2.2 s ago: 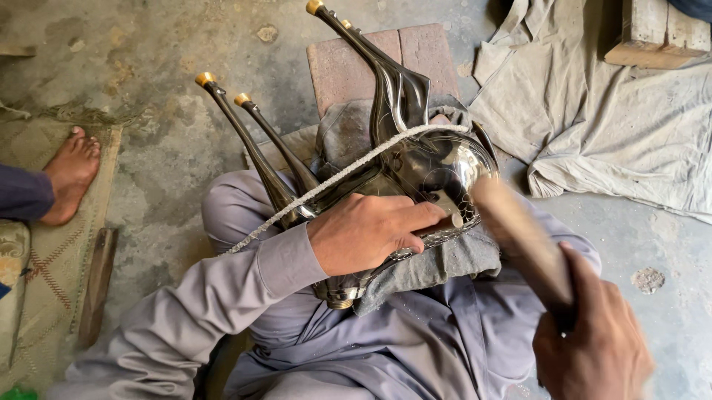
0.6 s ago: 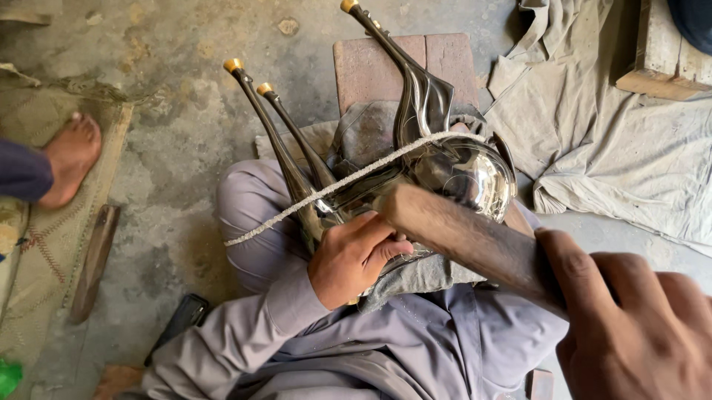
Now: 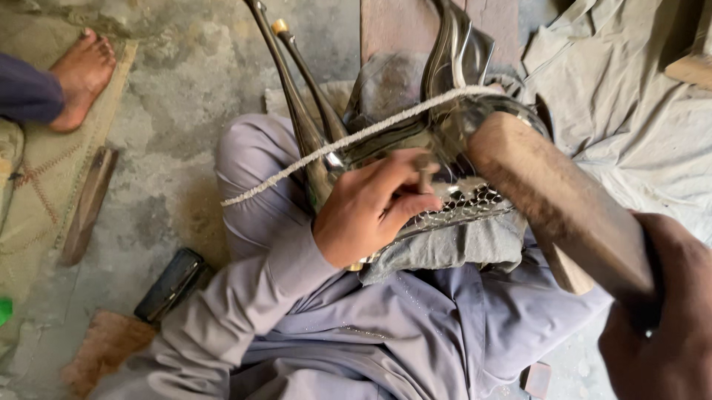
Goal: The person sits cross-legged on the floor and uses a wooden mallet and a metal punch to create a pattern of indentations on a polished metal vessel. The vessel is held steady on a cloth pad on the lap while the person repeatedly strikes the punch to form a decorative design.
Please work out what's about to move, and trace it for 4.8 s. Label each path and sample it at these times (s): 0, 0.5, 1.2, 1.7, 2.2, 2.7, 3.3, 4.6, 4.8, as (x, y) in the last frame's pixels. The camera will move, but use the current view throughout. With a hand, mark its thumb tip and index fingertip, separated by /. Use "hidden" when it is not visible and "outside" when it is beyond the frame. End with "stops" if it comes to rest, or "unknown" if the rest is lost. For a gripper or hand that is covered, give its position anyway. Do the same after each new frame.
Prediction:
wooden mallet: (573, 217) (670, 247) (537, 292) (642, 268) (538, 208) (545, 203) (570, 273) (506, 238) (551, 203)
metal punch: (424, 178) (464, 179) (496, 238) (491, 211) (417, 189) (419, 194) (491, 223) (408, 203) (396, 200)
left hand: (439, 200)/(434, 158) (455, 207)/(469, 165) (457, 226)/(509, 229) (442, 199)/(506, 194) (431, 210)/(415, 185) (433, 214)/(423, 190) (440, 206)/(491, 212) (413, 217)/(401, 196) (422, 214)/(402, 200)
right hand: (621, 284)/(635, 222) (605, 275)/(622, 246) (494, 317)/(539, 303) (588, 288)/(582, 275) (632, 283)/(629, 188) (642, 283)/(623, 195) (536, 307)/(585, 284) (618, 314)/(600, 230) (631, 274)/(620, 201)

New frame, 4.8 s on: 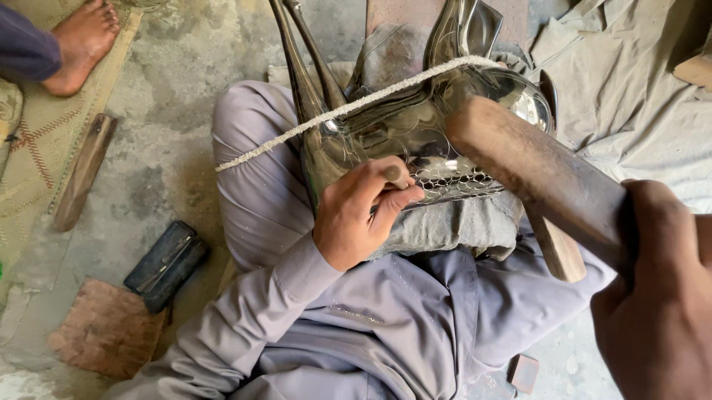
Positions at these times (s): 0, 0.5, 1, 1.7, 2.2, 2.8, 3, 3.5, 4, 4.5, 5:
wooden mallet: (551, 187) (540, 198) (569, 261) (525, 294) (549, 227) (490, 241) (478, 260) (536, 213) (631, 275) (503, 301) (491, 312)
metal punch: (393, 177) (402, 180) (477, 210) (472, 180) (456, 201) (420, 200) (408, 200) (381, 199) (441, 212) (477, 241) (525, 233)
left hand: (419, 193)/(399, 176) (419, 195)/(407, 176) (445, 204)/(477, 200) (461, 206)/(486, 173) (430, 217)/(471, 183) (408, 210)/(411, 186) (393, 211)/(394, 193) (405, 207)/(392, 187) (427, 218)/(446, 200) (446, 214)/(478, 226) (474, 221)/(504, 224)
right hand: (628, 261)/(621, 183) (627, 266)/(609, 196) (552, 310)/(614, 283) (482, 322)/(517, 311) (534, 270)/(576, 244) (585, 303)/(581, 242) (569, 303)/(583, 255) (588, 263)/(600, 213) (585, 315)/(608, 269) (482, 334)/(513, 317) (455, 346)/(479, 332)

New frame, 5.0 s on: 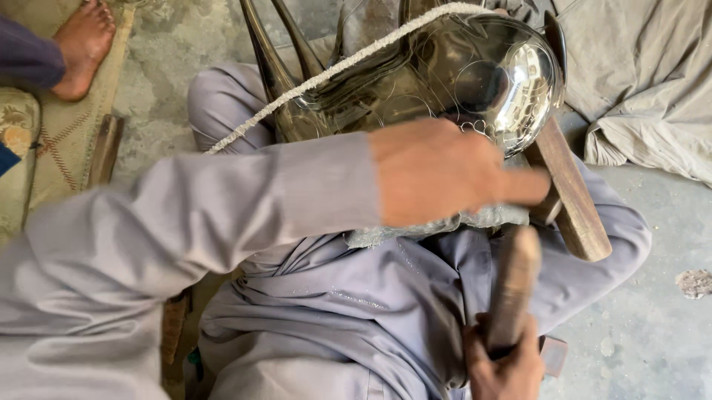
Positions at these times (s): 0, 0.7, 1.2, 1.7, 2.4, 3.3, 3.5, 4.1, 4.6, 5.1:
wooden mallet: (512, 293) (640, 267) (482, 266) (554, 245) (473, 255) (514, 261) (500, 272) (557, 285) (486, 326) (531, 276)
metal punch: (538, 207) (445, 199) (401, 194) (362, 188) hidden hidden (470, 213) (411, 176) (378, 197) (457, 209)
left hand: (480, 197)/(515, 198) (416, 197)/(448, 182) (397, 205)/(399, 195) (396, 185)/(379, 178) (404, 199)/(396, 191) (420, 190)/(451, 193) (435, 192)/(460, 191) (424, 190)/(427, 156) (403, 198)/(395, 176) (427, 183)/(459, 187)
right hand: (473, 329)/(499, 315) (566, 279)/(630, 262) (572, 314)/(603, 265) (621, 290)/(664, 234) (565, 283)/(594, 226) (539, 307)/(574, 288) (495, 308)/(531, 290) (508, 310)/(548, 297) (534, 283)/(585, 267) (536, 317)/(577, 287)

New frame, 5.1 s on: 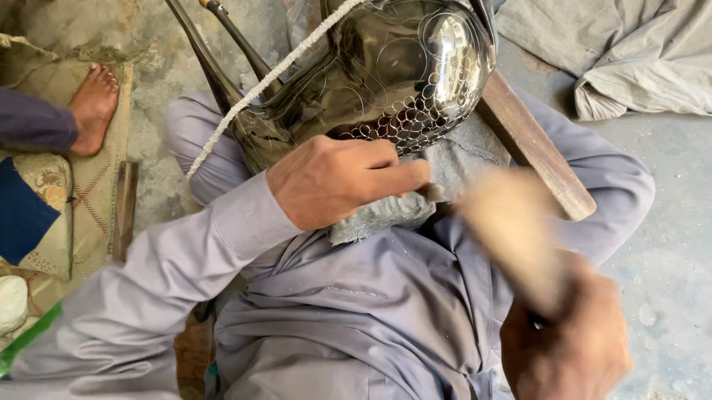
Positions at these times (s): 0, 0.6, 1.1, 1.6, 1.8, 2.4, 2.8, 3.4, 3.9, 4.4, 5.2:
wooden mallet: (521, 247) (488, 236) (498, 265) (508, 266) (508, 266) (508, 266) (551, 243) (648, 219) (584, 205) (609, 174) (685, 150)
metal punch: (427, 190) (463, 204) (247, 193) (282, 216) (281, 221) (282, 213) (439, 82) (506, 142) (512, 133) (495, 123) (464, 96)
left hand: (395, 169)/(424, 167) (444, 191)/(461, 194) (274, 200)/(262, 182) (304, 228)/(293, 212) (305, 232)/(293, 215) (307, 221)/(298, 201) (451, 120)/(465, 59) (453, 138)/(508, 133) (452, 117)/(515, 117) (446, 124)/(475, 111) (424, 117)/(457, 84)
right hand: (540, 290)/(572, 251) (451, 276)/(482, 261) (495, 290)/(536, 268) (532, 296)/(579, 271) (543, 319)/(594, 291) (572, 280)/(635, 244) (511, 276)/(553, 256) (540, 246)/(577, 228) (558, 243)/(611, 215) (580, 227)/(628, 211) (619, 188)/(697, 140)

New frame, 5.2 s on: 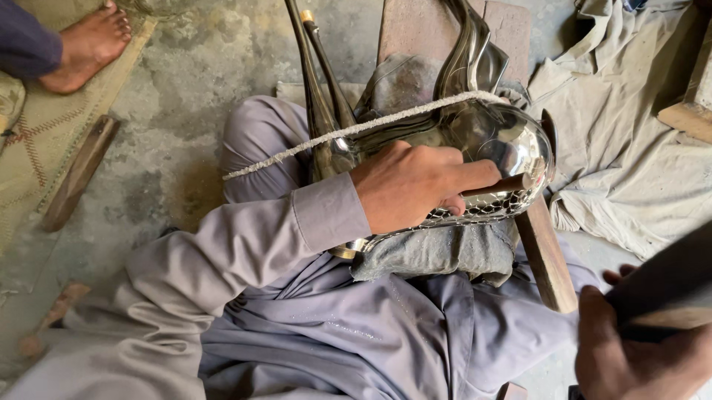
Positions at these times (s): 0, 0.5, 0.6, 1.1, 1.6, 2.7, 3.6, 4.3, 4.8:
wooden mallet: (667, 289) (649, 204) (650, 214) (583, 199) (591, 200) (702, 193) (569, 260) (580, 302) (527, 234)
metal punch: (496, 186) (492, 180) (481, 180) (468, 176) (449, 178) (440, 190) hidden (488, 234) (366, 166)
polished metal deer-shaped vessel: (432, 156) (432, 156) (432, 156) (432, 156) (432, 156) (432, 156) (432, 156) (432, 156) (439, 171)
left hand: (455, 189)/(495, 175) (447, 187)/(481, 176) (449, 189)/(480, 171) (446, 199)/(459, 169) (439, 201)/(442, 173) (456, 205)/(443, 179) (454, 229)/(479, 207) (451, 225)/(484, 227) (391, 184)/(386, 138)
right hand: (594, 295)/(652, 276) (625, 272)/(654, 231) (639, 272)/(652, 224) (678, 274)/(679, 228) (653, 282)/(659, 227) (632, 273)/(663, 213) (572, 294)/(623, 282) (499, 307)/(528, 314) (434, 267)/(455, 234)

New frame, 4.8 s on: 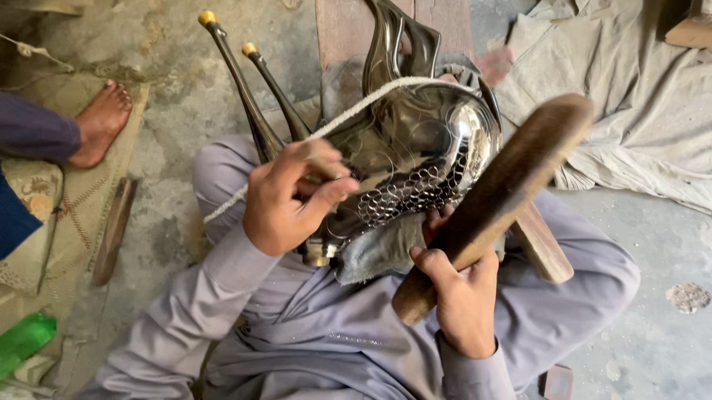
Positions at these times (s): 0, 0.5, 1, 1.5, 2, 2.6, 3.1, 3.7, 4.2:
wooden mallet: (495, 206) (493, 187) (520, 267) (529, 274) (462, 269) (539, 293) (480, 275) (511, 298) (433, 288)
metal punch: (325, 172) (305, 142) (439, 195) (452, 207) (448, 225) (438, 193) (433, 210) (449, 224) (433, 232)
polished metal deer-shaped vessel: (395, 161) (388, 141) (389, 130) stops
left hand: (354, 184)/(337, 142) (336, 156)/(318, 133) (425, 217)/(455, 184) (425, 217)/(457, 201) (423, 220)/(452, 220) (423, 214)/(441, 184) (415, 216)/(431, 198) (427, 221)/(453, 219) (425, 224)/(429, 226)
right hand: (425, 256)/(444, 219) (441, 218)/(448, 202) (451, 306)/(486, 290) (459, 309)/(492, 298) (419, 311)/(444, 304) (452, 308)/(488, 308) (457, 310)/(495, 299) (441, 311)/(469, 313) (400, 318)/(423, 310)

